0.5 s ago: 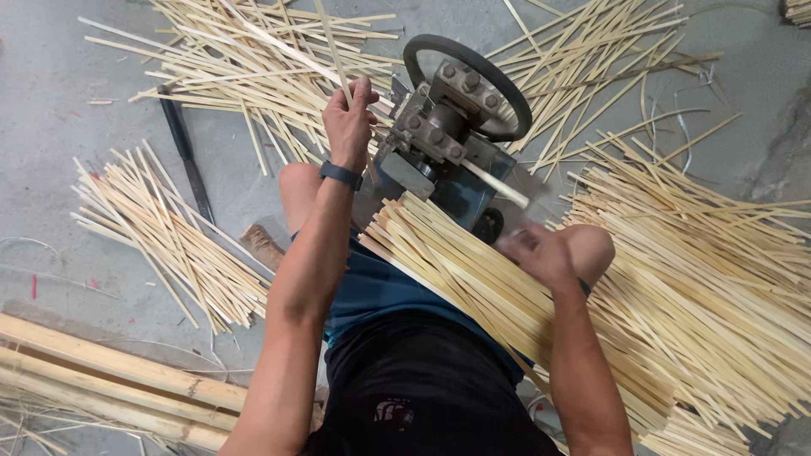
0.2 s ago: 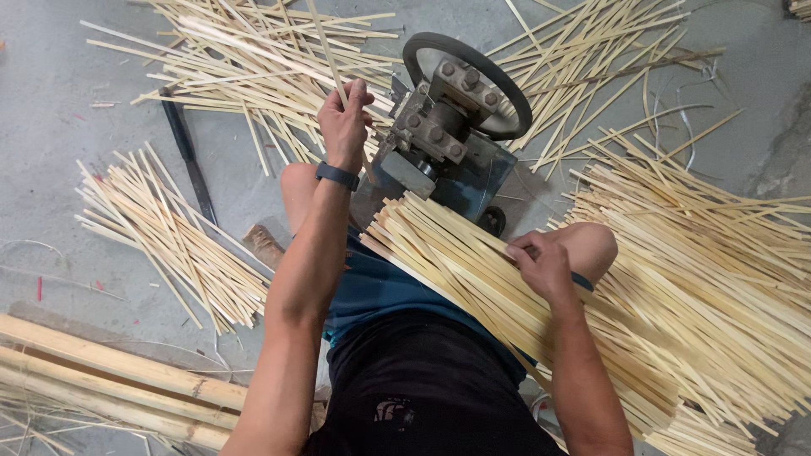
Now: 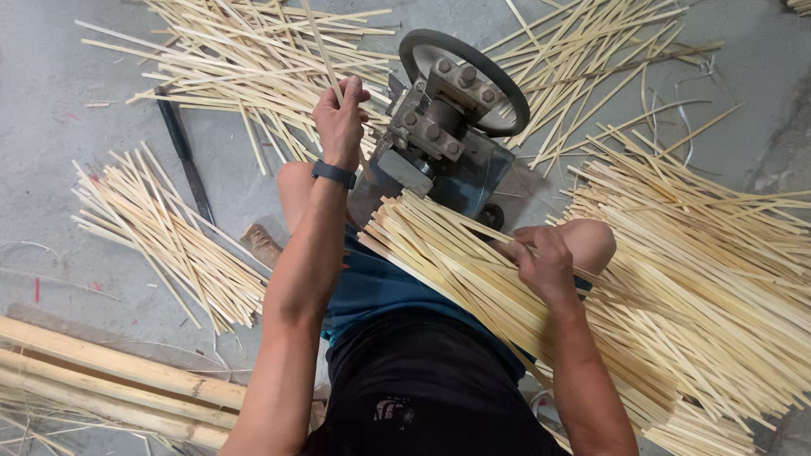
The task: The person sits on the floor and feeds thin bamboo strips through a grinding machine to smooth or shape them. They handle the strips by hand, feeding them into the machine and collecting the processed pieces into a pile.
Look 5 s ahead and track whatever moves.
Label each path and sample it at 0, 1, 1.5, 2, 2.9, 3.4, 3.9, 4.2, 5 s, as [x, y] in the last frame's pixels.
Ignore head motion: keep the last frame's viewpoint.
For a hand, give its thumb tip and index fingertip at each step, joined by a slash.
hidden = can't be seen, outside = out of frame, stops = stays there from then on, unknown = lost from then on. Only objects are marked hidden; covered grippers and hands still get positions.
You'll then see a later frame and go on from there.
small bunch of thin bamboo strips: [331, 73] [317, 77] [336, 70] [335, 68] [333, 73] [336, 62] [314, 60] [320, 66] [325, 69]
thin bamboo strip: [522, 246] [556, 214] [504, 195] hidden hidden hidden hidden hidden hidden
thin bamboo strip: hidden hidden hidden hidden hidden [517, 254] [541, 214] [508, 196] hidden
left hand: [354, 79]/[359, 84] [344, 86]/[347, 88] [356, 83]/[368, 94] [347, 65]/[361, 68] [359, 84]/[363, 89] [341, 67]/[360, 70] [326, 70]/[345, 76] [341, 77]/[353, 90] [357, 80]/[360, 85]
right hand: [514, 242]/[518, 239] [549, 217]/[560, 208] [524, 215]/[531, 204] [559, 306]/[556, 291] [503, 196]/[505, 187] [513, 247]/[512, 241] [520, 204]/[521, 196] [515, 213]/[521, 203] [516, 197]/[518, 190]

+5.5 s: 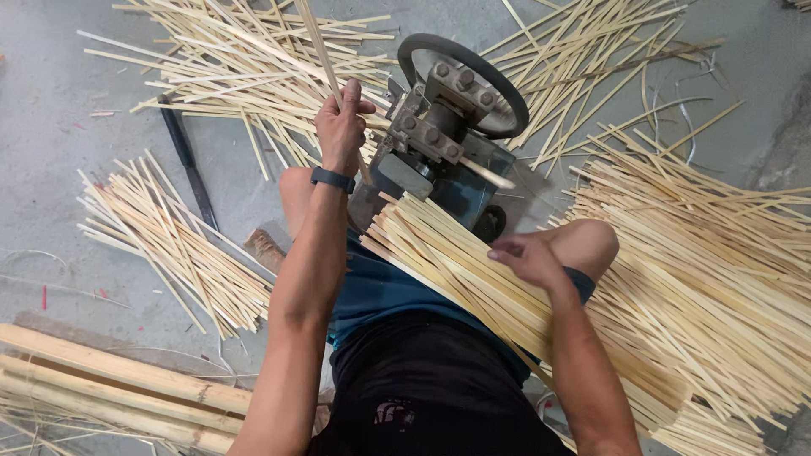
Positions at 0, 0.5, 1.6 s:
thin bamboo strip: hidden [523, 238] [397, 123]
right hand: [496, 247]/[501, 241] [508, 239]/[516, 229] [503, 246]/[510, 238]

